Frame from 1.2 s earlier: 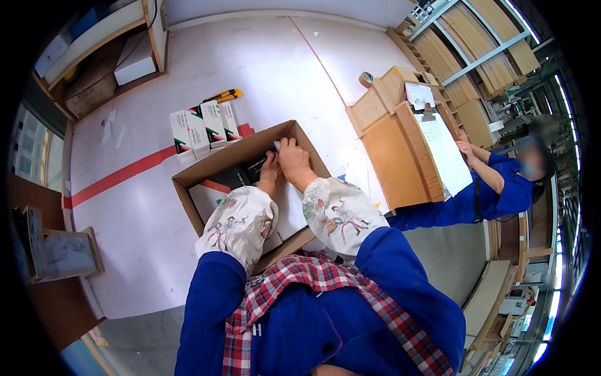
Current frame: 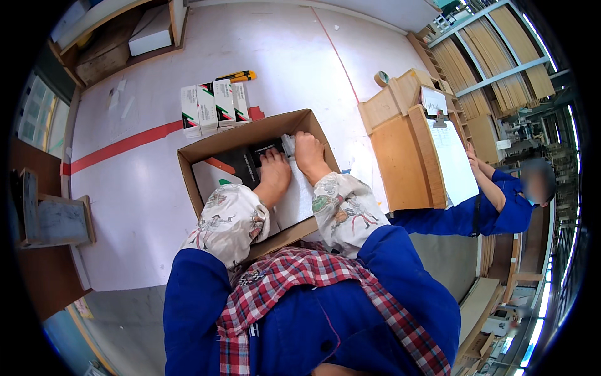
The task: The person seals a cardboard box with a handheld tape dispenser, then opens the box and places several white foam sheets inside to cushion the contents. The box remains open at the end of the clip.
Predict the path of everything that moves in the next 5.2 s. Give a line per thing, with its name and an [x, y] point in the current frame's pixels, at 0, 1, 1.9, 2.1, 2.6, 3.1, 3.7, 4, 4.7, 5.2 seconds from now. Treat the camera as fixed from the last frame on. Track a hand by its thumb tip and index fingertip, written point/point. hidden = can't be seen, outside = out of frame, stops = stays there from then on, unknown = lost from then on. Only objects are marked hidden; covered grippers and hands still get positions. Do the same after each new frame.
wide white foam sheet: [366, 171] [366, 171] [359, 166] [363, 164] [320, 152] [289, 149] [294, 166] [292, 166] stops
narrow white foam strip: hidden hidden hidden hidden hidden [240, 164] [257, 179] [268, 173] [264, 181] [268, 180]
left hand: [285, 167]/[280, 154] [303, 198]/[297, 172] [309, 211]/[303, 177] [303, 212]/[299, 180] [279, 154]/[288, 150] [236, 150]/[249, 149] [260, 175]/[246, 160] [270, 179]/[245, 155] [267, 189]/[257, 170] [269, 192]/[259, 173]
right hand: [298, 142]/[299, 139] [290, 148]/[291, 142] [356, 180]/[366, 183] [361, 177]/[364, 175] [335, 176]/[332, 164] [304, 170]/[305, 165] [300, 192]/[302, 166] [299, 204]/[299, 172] [305, 214]/[283, 175] [301, 202]/[292, 176]

